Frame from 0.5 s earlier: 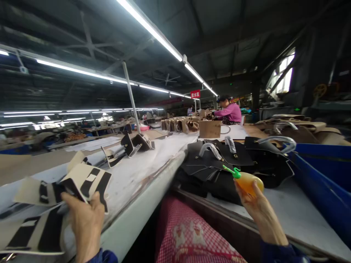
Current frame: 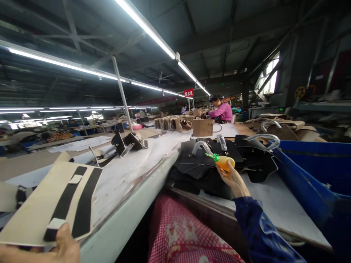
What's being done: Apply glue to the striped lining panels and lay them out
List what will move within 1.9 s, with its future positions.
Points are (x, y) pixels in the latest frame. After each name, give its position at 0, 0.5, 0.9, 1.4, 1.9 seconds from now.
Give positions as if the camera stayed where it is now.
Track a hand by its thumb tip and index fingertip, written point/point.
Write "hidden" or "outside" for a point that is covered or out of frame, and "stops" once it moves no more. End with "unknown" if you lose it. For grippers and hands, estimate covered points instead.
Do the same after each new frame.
yellow glue bottle with green nozzle: (224, 163) (220, 156) (192, 177) (181, 188) (182, 205)
beige lining panel with black stripes: hidden hidden (163, 177) (150, 246) (155, 230)
right hand: (226, 160)/(222, 159) (221, 153)/(218, 151) (194, 177)/(189, 175) (179, 187)/(175, 188) (179, 222)/(186, 188)

